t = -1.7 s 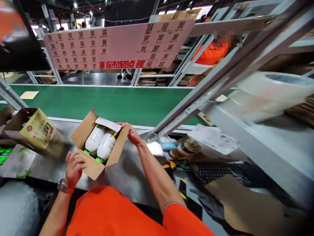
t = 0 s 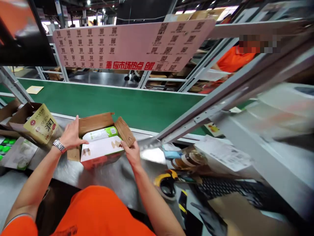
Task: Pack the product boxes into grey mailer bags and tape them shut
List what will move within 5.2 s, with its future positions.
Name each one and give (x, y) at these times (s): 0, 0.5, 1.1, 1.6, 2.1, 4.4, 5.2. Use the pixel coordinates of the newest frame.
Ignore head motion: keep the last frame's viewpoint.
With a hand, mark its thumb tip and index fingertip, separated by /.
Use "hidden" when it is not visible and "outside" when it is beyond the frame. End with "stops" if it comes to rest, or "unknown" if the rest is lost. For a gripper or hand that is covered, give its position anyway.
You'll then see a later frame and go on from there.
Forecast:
coconut water product box: (101, 144) (100, 144) (101, 145) (102, 147) (98, 148) (85, 136) (103, 143)
yellow tape dispenser: (166, 184) (166, 184) (166, 184) (165, 180) (117, 135) (94, 150) (111, 164)
left hand: (87, 140)/(77, 117) (90, 140)/(92, 133) (114, 144)/(118, 140) (113, 146)/(116, 142) (111, 137)/(113, 139) (89, 117)/(90, 131) (92, 126)/(89, 130)
right hand: (121, 141)/(126, 135) (113, 147)/(113, 139) (149, 159)/(154, 158) (154, 169)/(162, 168) (132, 139)/(131, 136) (92, 162)/(107, 152) unknown

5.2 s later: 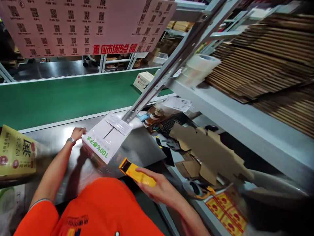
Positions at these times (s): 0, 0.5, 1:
yellow tape dispenser: (129, 153) (129, 153) (138, 144)

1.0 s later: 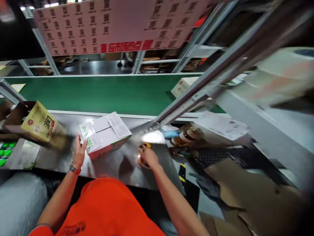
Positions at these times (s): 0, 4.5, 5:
left hand: (86, 140)/(80, 133) outside outside
right hand: (140, 149)/(141, 147) outside/(67, 232) outside

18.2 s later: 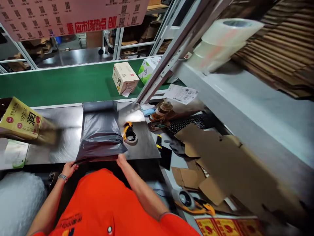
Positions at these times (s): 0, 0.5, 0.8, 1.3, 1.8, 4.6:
grey mailer bag: (101, 132) (101, 133) (102, 135) (104, 137) (102, 135) (106, 136)
left hand: (77, 166)/(78, 164) (84, 156)/(78, 151) (78, 159)/(78, 159) (80, 166)/(80, 170) (82, 165)/(79, 171) (118, 150)/(120, 138)

